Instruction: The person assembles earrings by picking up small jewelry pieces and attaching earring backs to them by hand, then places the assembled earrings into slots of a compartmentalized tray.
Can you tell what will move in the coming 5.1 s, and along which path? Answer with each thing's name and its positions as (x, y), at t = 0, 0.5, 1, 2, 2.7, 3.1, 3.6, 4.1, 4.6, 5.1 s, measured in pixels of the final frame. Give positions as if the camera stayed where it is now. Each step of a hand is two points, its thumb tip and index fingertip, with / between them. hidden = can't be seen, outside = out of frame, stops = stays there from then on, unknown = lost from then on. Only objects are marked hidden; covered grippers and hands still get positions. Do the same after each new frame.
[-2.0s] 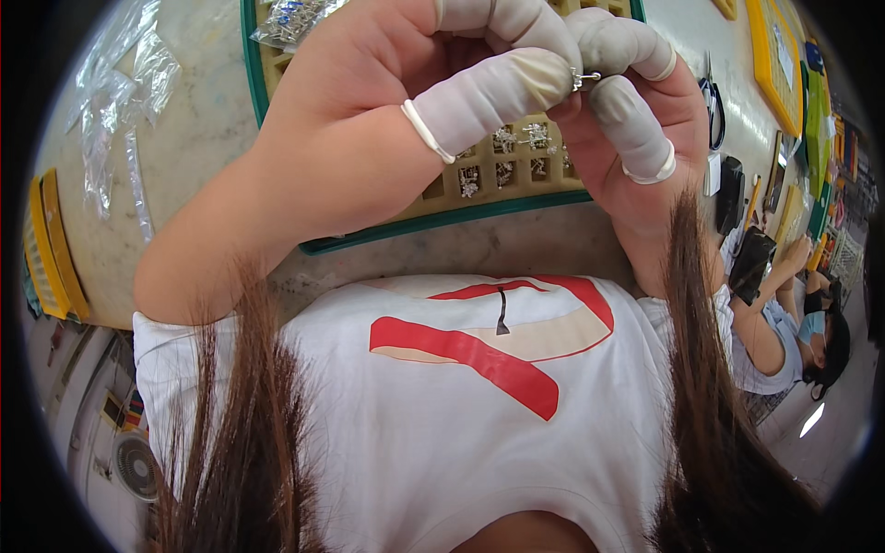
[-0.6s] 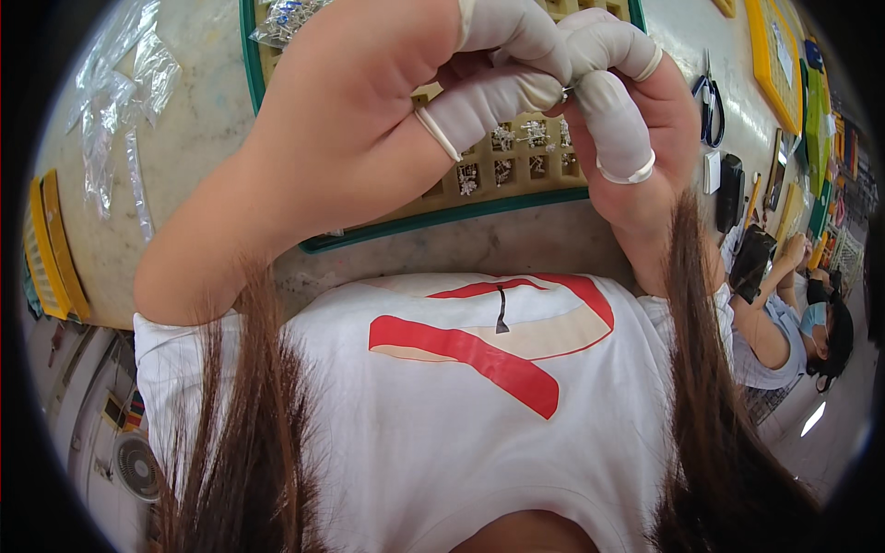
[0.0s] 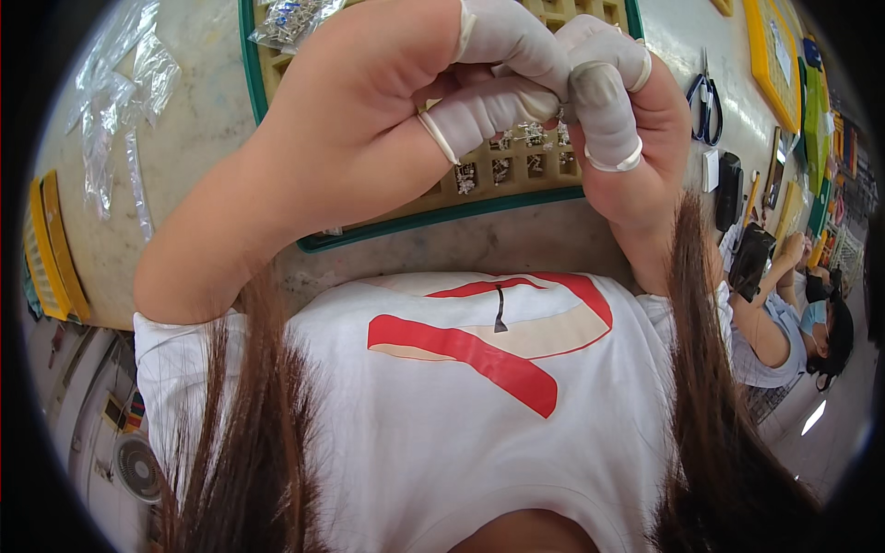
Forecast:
silver stud earring: (560, 111) (562, 97) (582, 89) (526, 13) hidden hidden hidden (531, 40) (564, 76) (562, 75)
left hand: (516, 124)/(535, 92) (497, 93)/(520, 71) (502, 113)/(536, 78) (475, 17)/(492, 22) outside outside outside (471, 44)/(492, 43) (484, 66)/(515, 61) (475, 65)/(507, 55)
right hand: (594, 82)/(545, 85) (603, 88)/(569, 103) (593, 109)/(601, 69) (591, 28)/(542, 2) (618, 3)/outside (592, 43)/(529, 8) (532, 77)/(531, 62) (581, 59)/(570, 26) (582, 75)/(577, 36) (570, 98)/(566, 65)

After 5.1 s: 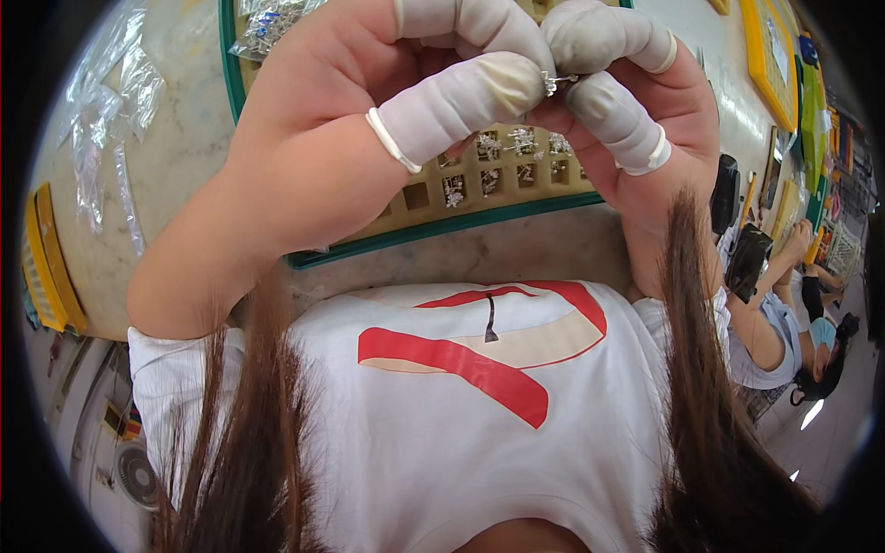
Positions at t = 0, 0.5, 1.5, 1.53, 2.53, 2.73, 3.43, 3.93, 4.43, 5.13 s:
silver stud earring: (550, 83) (546, 88) hidden hidden hidden hidden (490, 71) (493, 57) (509, 53) hidden
small silver ball earring back: (574, 77) hidden hidden hidden hidden hidden hidden (513, 61) (526, 54) hidden
left hand: (457, 77)/(492, 63) (468, 89)/(492, 72) (452, 114)/(473, 78) (443, 104)/(468, 73) unknown
right hand: (560, 107)/(555, 72) (580, 90)/(553, 65) (517, 85)/(509, 68) (508, 86)/(503, 68) (391, 75)/(394, 65) (419, 57)/(428, 41) (503, 68)/(481, 57) (522, 81)/(507, 45) (521, 91)/(521, 44) (516, 87)/(515, 60)

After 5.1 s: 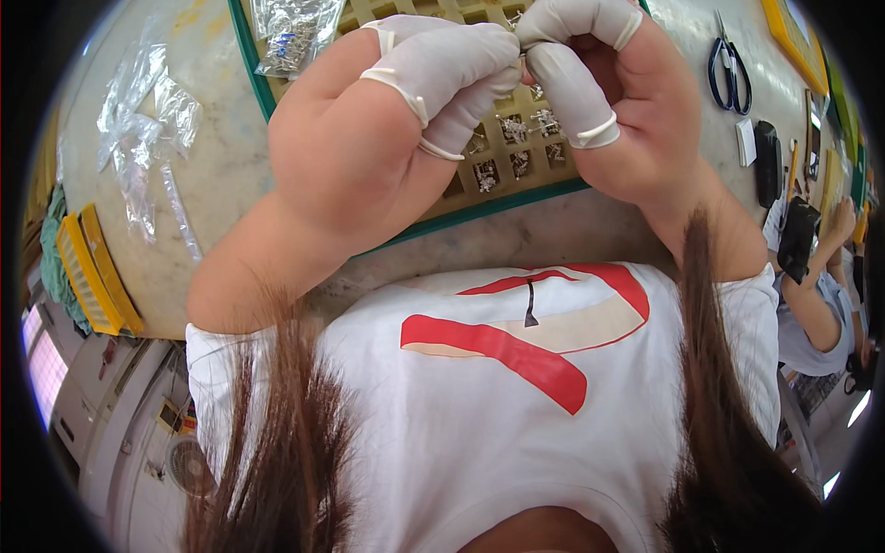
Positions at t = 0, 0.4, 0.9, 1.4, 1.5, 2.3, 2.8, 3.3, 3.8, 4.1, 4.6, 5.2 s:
left hand: (463, 72)/(480, 46) (462, 60)/(475, 30) (460, 51)/(473, 25) (467, 59)/(483, 33) (468, 63)/(485, 37) (481, 64)/(492, 39) (474, 58)/(482, 36) (474, 56)/(481, 28) (484, 62)/(496, 32) (442, 24)/outside outside (465, 130)/(466, 94)
right hand: (526, 71)/(518, 45) (517, 69)/(502, 45) (524, 73)/(507, 34) (528, 66)/(524, 41) (529, 67)/(524, 43) (532, 69)/(523, 36) (524, 61)/(508, 32) (532, 52)/(524, 17) (531, 45)/(506, 36) (522, 46)/(507, 19) (486, 99)/(484, 86) (587, 100)/(576, 25)

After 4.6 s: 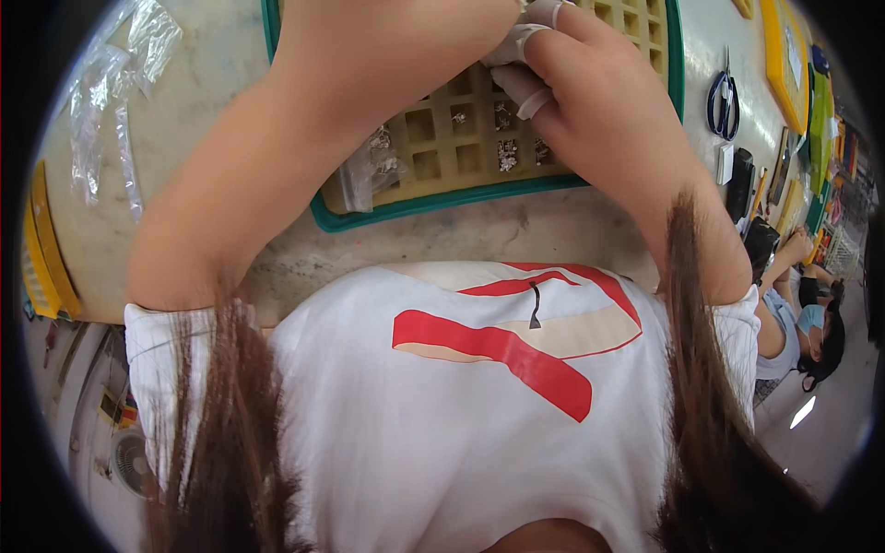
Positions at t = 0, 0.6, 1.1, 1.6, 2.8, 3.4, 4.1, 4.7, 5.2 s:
silver stud earring: hidden (609, 105) (621, 82) (612, 72) (614, 85) hidden hidden (594, 51) (589, 31)
small silver ball earring back: hidden (647, 63) (628, 64) (631, 76) (625, 82) hidden hidden hidden (595, 35)
left hand: outside (513, 106)/(536, 69) (517, 90)/(539, 54) (514, 78)/(523, 45) (518, 84)/(539, 49) (511, 61)/(557, 49) (510, 54)/(552, 26) (574, 65)/(583, 12) (558, 59)/(588, 26)
right hand: (506, 81)/(504, 67) (640, 108)/(668, 44) (612, 106)/(608, 64) (587, 120)/(612, 79) (598, 105)/(607, 78) (585, 83)/(568, 55) (584, 65)/(567, 40) (592, 96)/(587, 61) (597, 58)/(576, 23)

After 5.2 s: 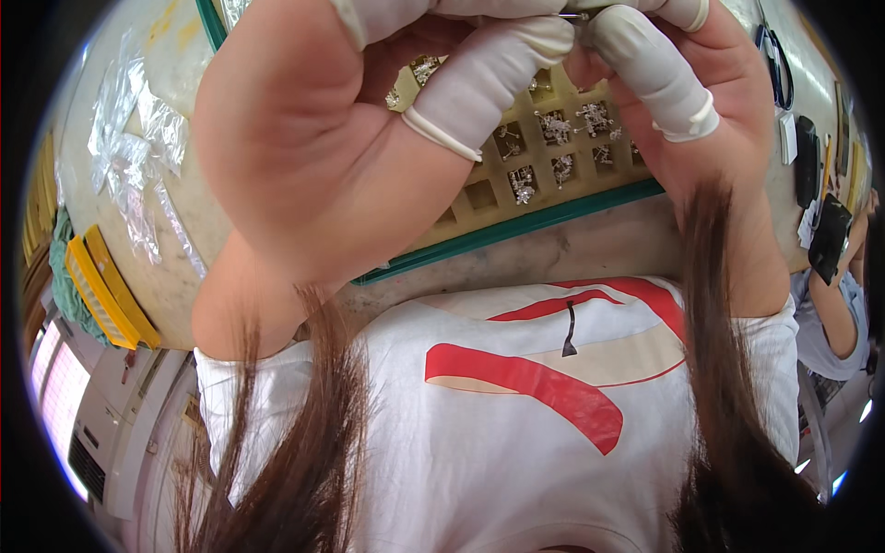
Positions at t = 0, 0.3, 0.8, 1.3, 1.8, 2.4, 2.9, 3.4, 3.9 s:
left hand: (540, 63)/(553, 12) (539, 68)/(538, 12) (610, 84)/(565, 16) (505, 54)/(504, 0) (524, 63)/(561, 31) (506, 70)/(540, 24) (508, 23)/(539, 43) (529, 54)/(546, 24) (519, 55)/(538, 27)
right hand: (593, 46)/(557, 7) (585, 48)/(558, 12) (590, 36)/(552, 17) (590, 42)/outside (567, 59)/(559, 22) (567, 30)/outside (584, 48)/(560, 7) (590, 51)/(563, 5) (576, 49)/(558, 5)

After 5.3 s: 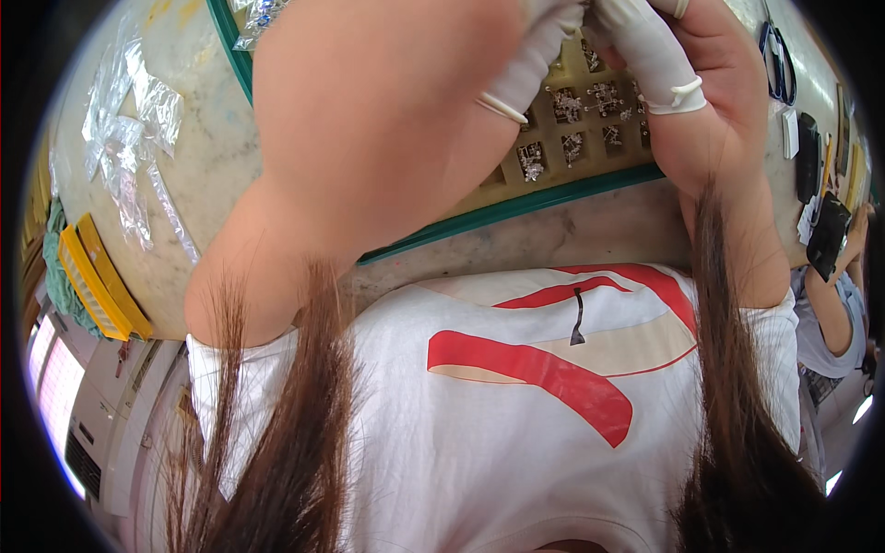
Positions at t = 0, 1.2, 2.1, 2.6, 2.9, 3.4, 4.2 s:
silver stud earring: hidden hidden outside (586, 7) stops
left hand: (548, 32)/(571, 3) (528, 17)/outside (527, 47)/outside (499, 48)/outside (479, 47)/outside (467, 46)/outside (485, 45)/outside
right hand: (590, 27)/(565, 1) (584, 25)/outside (598, 29)/outside (617, 60)/(606, 17) (626, 47)/outside (621, 46)/outside (592, 39)/(566, 7)

